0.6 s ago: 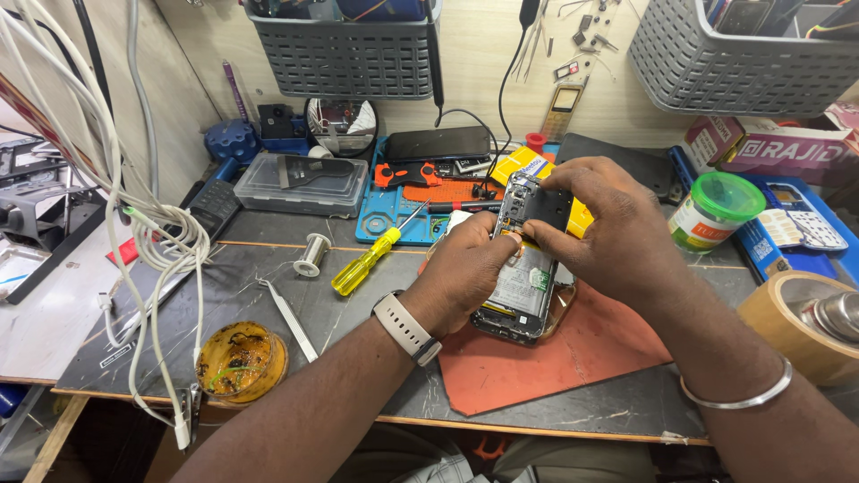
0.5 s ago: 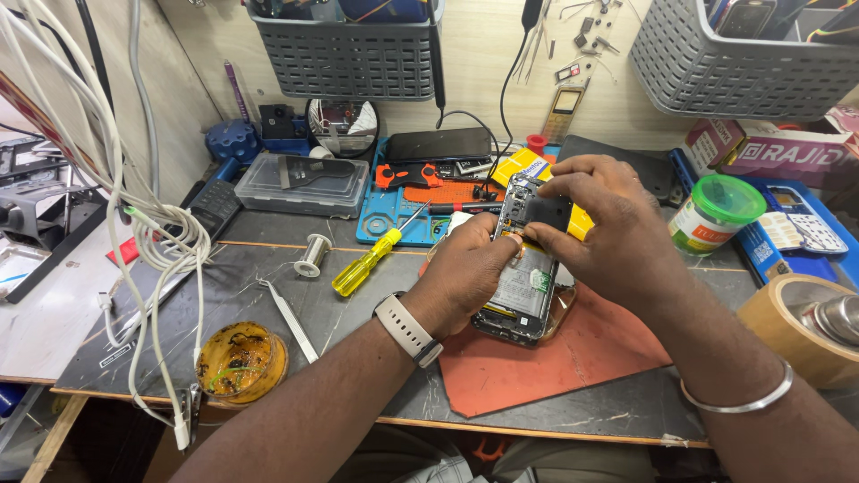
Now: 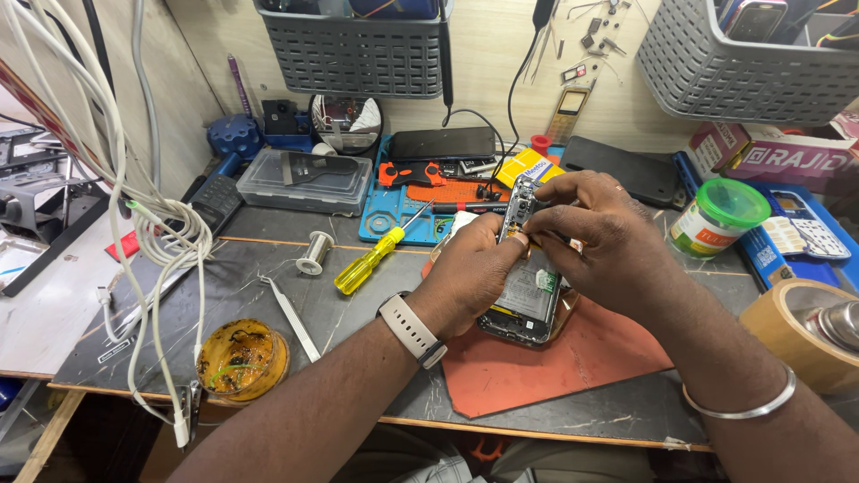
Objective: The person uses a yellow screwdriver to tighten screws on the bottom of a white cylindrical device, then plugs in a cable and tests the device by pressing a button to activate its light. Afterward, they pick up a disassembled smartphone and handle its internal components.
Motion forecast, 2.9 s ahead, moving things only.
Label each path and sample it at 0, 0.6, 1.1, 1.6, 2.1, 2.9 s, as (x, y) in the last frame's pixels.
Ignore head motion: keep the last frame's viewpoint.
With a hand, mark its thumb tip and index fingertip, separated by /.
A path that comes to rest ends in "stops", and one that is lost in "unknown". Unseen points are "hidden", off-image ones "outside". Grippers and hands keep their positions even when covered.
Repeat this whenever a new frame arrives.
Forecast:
disassembled smartphone: (528, 263) (526, 263) (525, 262) (524, 261) (525, 262) (531, 236)
left hand: (526, 237)/(535, 239) (526, 238)/(531, 239) (522, 239)/(523, 239) (521, 239)/(518, 236) (524, 240)/(519, 236) (500, 192)/(540, 197)
right hand: (542, 246)/(531, 230) (536, 247)/(523, 229) (538, 252)/(522, 230) (540, 249)/(522, 230) (537, 252)/(519, 227) (510, 280)/(548, 176)

